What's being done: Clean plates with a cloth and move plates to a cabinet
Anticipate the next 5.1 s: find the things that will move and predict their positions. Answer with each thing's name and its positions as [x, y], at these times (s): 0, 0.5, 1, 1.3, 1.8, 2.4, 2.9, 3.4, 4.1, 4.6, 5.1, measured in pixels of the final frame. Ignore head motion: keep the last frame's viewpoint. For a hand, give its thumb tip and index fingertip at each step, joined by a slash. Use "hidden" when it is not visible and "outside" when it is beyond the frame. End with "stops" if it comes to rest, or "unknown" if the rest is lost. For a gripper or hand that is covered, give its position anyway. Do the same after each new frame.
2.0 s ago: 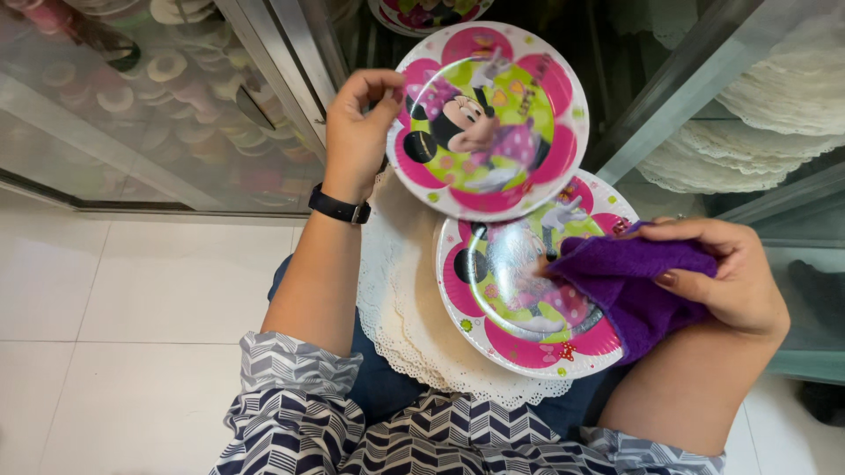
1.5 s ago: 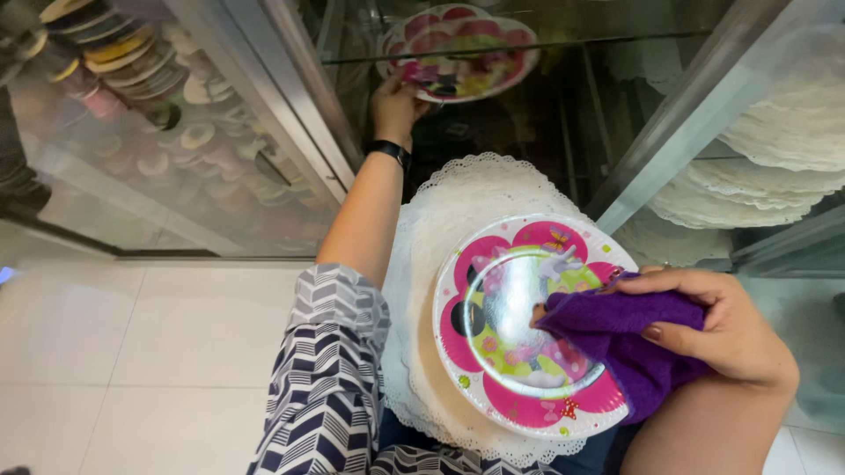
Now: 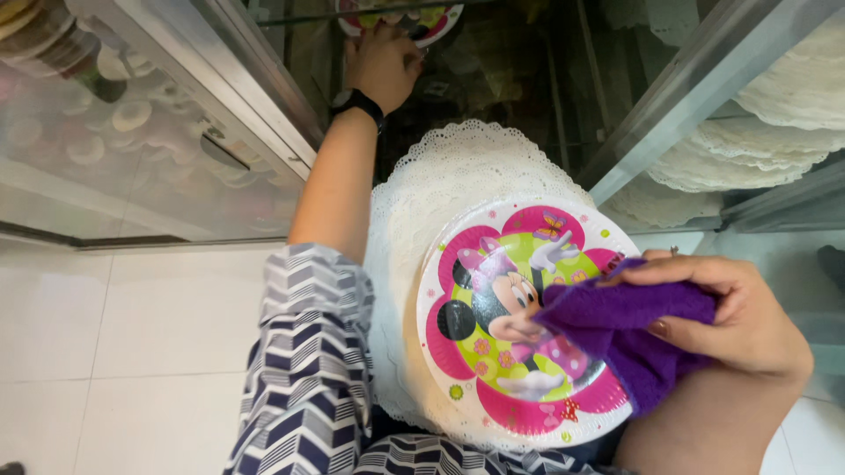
purple cloth: [631, 330] [581, 286] [516, 318] [562, 378] [654, 258] [686, 283] [717, 237] [633, 286] [716, 245] [748, 224] [742, 225]
Minnie Mouse paper plate: [400, 13] [399, 32] stops
Minnie Mouse paper plate: [531, 323] [531, 323] [531, 323] [531, 323] [531, 323] [542, 311] [557, 323] [456, 151] [535, 246] [538, 250] [494, 270]
left hand: [417, 63]/[422, 62] [492, 198]/[502, 195] [486, 205]/[501, 191] [485, 205]/[499, 189] [491, 224]/[503, 193] [517, 412]/[548, 364] [473, 395]/[506, 390] [348, 200]/[352, 193] [435, 328]/[440, 312] [453, 340]/[460, 311] [431, 388]/[451, 330]
right hand: [649, 327]/[629, 278] [576, 293]/[560, 237] [513, 348]/[467, 327] [568, 401]/[512, 353] [670, 243]/[683, 178] [697, 251]/[720, 191] [751, 232]/[792, 178] [639, 276]/[635, 216] [743, 229]/[774, 173] [807, 218]/[838, 171] [797, 218]/[829, 171]

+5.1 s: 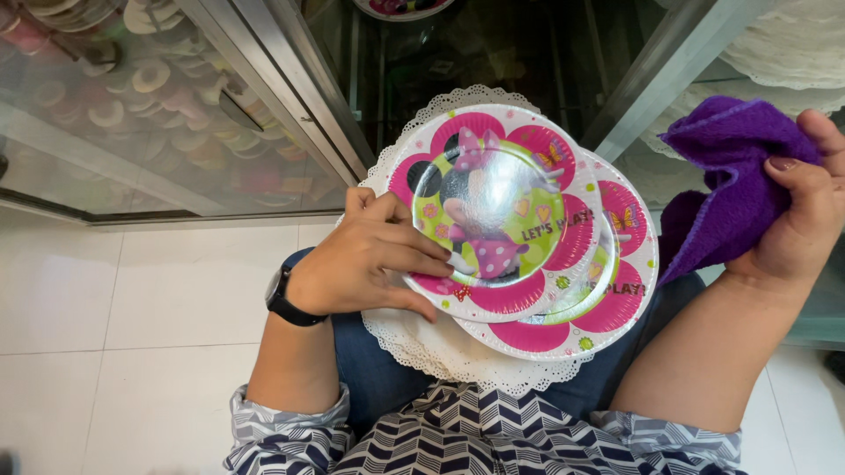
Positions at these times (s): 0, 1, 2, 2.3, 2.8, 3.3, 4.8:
purple cloth: [726, 178] [721, 177] [718, 176] [714, 177] [703, 189] [663, 214] [632, 266]
Minnie Mouse paper plate: [491, 212] [496, 205] [404, 96] [435, 3] outside stops
Minnie Mouse paper plate: hidden hidden [499, 204] [499, 204] [499, 204] [547, 236] [476, 124]
left hand: [432, 321]/[451, 270] [446, 297]/[450, 277] [286, 144]/[299, 138] [408, 49]/[410, 49] [426, 25]/[436, 36] [491, 142]/[507, 132] [389, 79]/[403, 64]
right hand: [777, 167]/[807, 122] [767, 168]/[796, 119] [763, 168]/[791, 122] [757, 169]/[786, 120] [735, 181]/[767, 133] [679, 215]/[710, 167] [649, 283]/[633, 242]

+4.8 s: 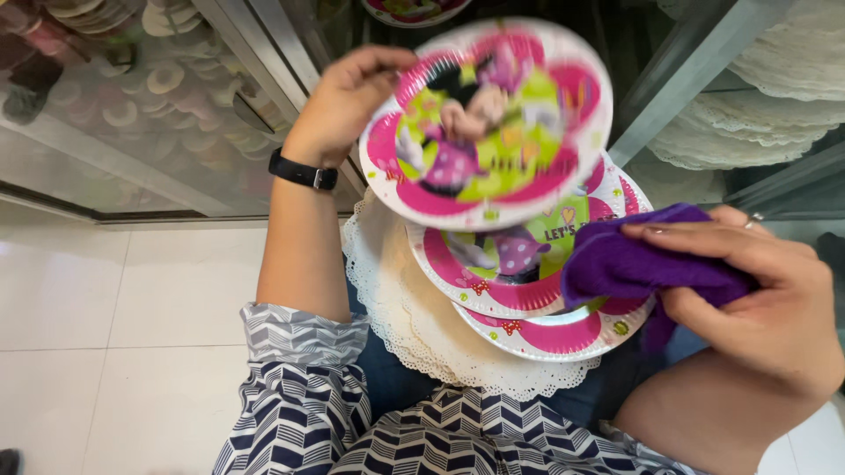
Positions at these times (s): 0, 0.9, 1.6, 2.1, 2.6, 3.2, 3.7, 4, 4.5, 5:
purple cloth: [640, 267] [587, 291] [590, 298] [679, 234] [592, 223] [626, 281] [579, 240] [586, 328] [576, 309] [587, 312]
Minnie Mouse paper plate: [486, 125] [419, 4] outside [420, 6] [420, 6] [420, 6] [420, 6] [420, 6] hidden hidden
Minnie Mouse paper plate: [515, 244] [505, 250] [506, 257] [572, 200] [575, 226] [553, 220] [541, 246] [543, 242] [466, 17] outside
left hand: [402, 80]/[416, 66] [422, 36]/[402, 29] [461, 26]/[452, 14] [486, 80]/[503, 80] [526, 153]/[511, 159] [496, 150]/[495, 154] [497, 162]/[491, 165] [499, 147]/[490, 156] [414, 50]/[414, 49] [452, 31]/[442, 16]
right hand: [657, 283]/[641, 242] [613, 307]/[562, 254] [615, 312]/[563, 254] [704, 236]/[712, 191] [583, 226]/[558, 187] [634, 273]/[596, 241] [595, 269]/[566, 232] [612, 333]/[565, 307] [611, 318]/[561, 284] [619, 322]/[571, 286]

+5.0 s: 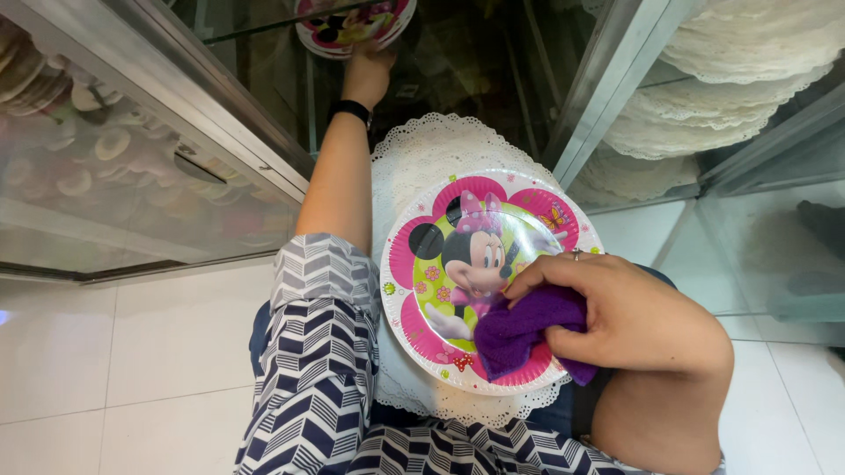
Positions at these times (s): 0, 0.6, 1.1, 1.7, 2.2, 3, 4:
purple cloth: [528, 327] [565, 250] [479, 254] [515, 250] [491, 323] [483, 272] [558, 388]
Minnie Mouse paper plate: [354, 16] [340, 50] stops
Minnie Mouse paper plate: [492, 280] [492, 280] [492, 280] [492, 280] [492, 280] [492, 280] [458, 252]
left hand: [388, 54]/[377, 39] [407, 142]/[431, 138] [429, 185]/[443, 172] [427, 186]/[442, 171] [425, 187]/[440, 174] [445, 207]/[433, 171] [418, 183]/[411, 154]
right hand: [560, 334]/[511, 303] [567, 239]/[565, 195] [482, 276]/[446, 236] [516, 249]/[492, 219] [503, 349]/[471, 345] [505, 302]/[463, 277] [571, 402]/[533, 383]

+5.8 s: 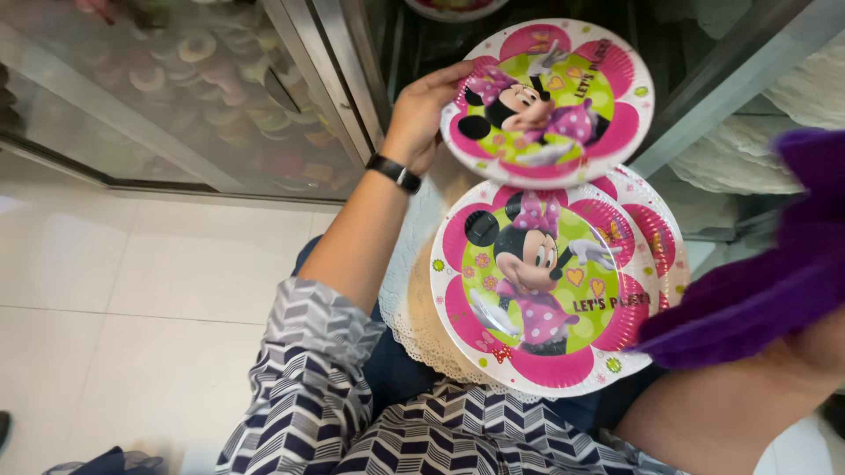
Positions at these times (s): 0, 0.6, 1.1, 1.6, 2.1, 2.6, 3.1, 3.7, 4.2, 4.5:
purple cloth: [766, 270] [606, 289] [598, 252] [535, 288] [585, 272] [532, 269] [591, 240] [546, 299] [594, 279] [615, 313]
Minnie Mouse paper plate: [547, 103] outside [422, 9] stops
Minnie Mouse paper plate: [544, 280] [530, 280] [536, 260] [553, 247] stops
left hand: [458, 92]/[470, 66] [486, 29]/outside [482, 189]/[504, 152] [486, 183]/[513, 160] [494, 177]/[510, 162] [490, 181]/[508, 161] [496, 178]/[511, 163] [499, 181]/[514, 166] [498, 176]/[508, 163] [499, 173]/[509, 163]
right hand: [815, 229]/[835, 177] [589, 274]/[562, 254] [615, 255]/[582, 203] [504, 316]/[470, 287] [539, 284]/[569, 204] [502, 285]/[472, 250] [564, 222]/[570, 168] [538, 341]/[517, 307] [590, 282]/[584, 235] [641, 233]/[613, 207]

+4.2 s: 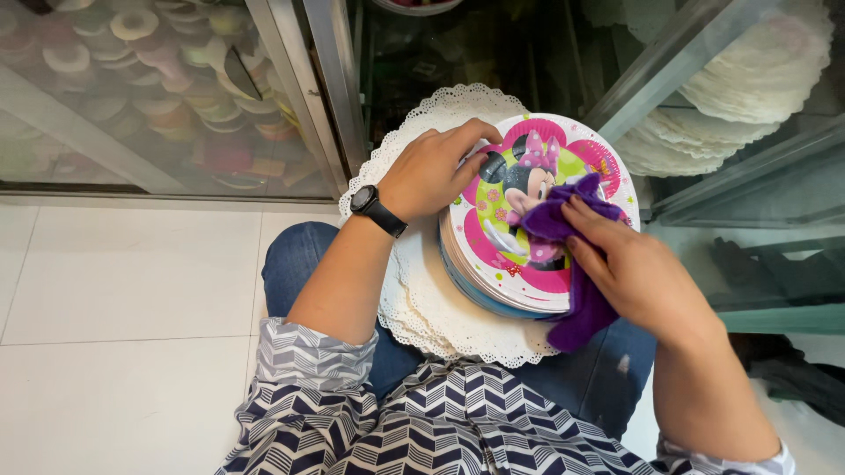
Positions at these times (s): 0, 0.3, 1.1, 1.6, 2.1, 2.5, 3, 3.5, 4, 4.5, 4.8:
purple cloth: [574, 244] [596, 271] [690, 228] [530, 181] [553, 269] [721, 248] [694, 211] [674, 211] [641, 155] [548, 162] [596, 214]
Minnie Mouse paper plate: [544, 211] [544, 211] [544, 211] [544, 211] [544, 211] [522, 149] outside outside outside outside hidden
left hand: [483, 155]/[493, 142] [485, 152]/[494, 142] [483, 152]/[491, 142] [484, 151]/[492, 140] [486, 155]/[492, 143] [438, 100]/[443, 80] [401, 52]/[401, 26] [464, 32]/[464, 16] [631, 250]/[674, 144] [534, 182]/[554, 148] [586, 234]/[606, 237]
right hand: [573, 246]/[562, 206] [615, 198]/[588, 178] [815, 178]/[806, 184] [519, 247]/[508, 166] [559, 285]/[534, 265] [719, 220]/[694, 223] [733, 172]/[711, 150] [703, 165]/[675, 154] [752, 158]/[686, 79] [633, 128]/[583, 114] [588, 160]/[568, 128]

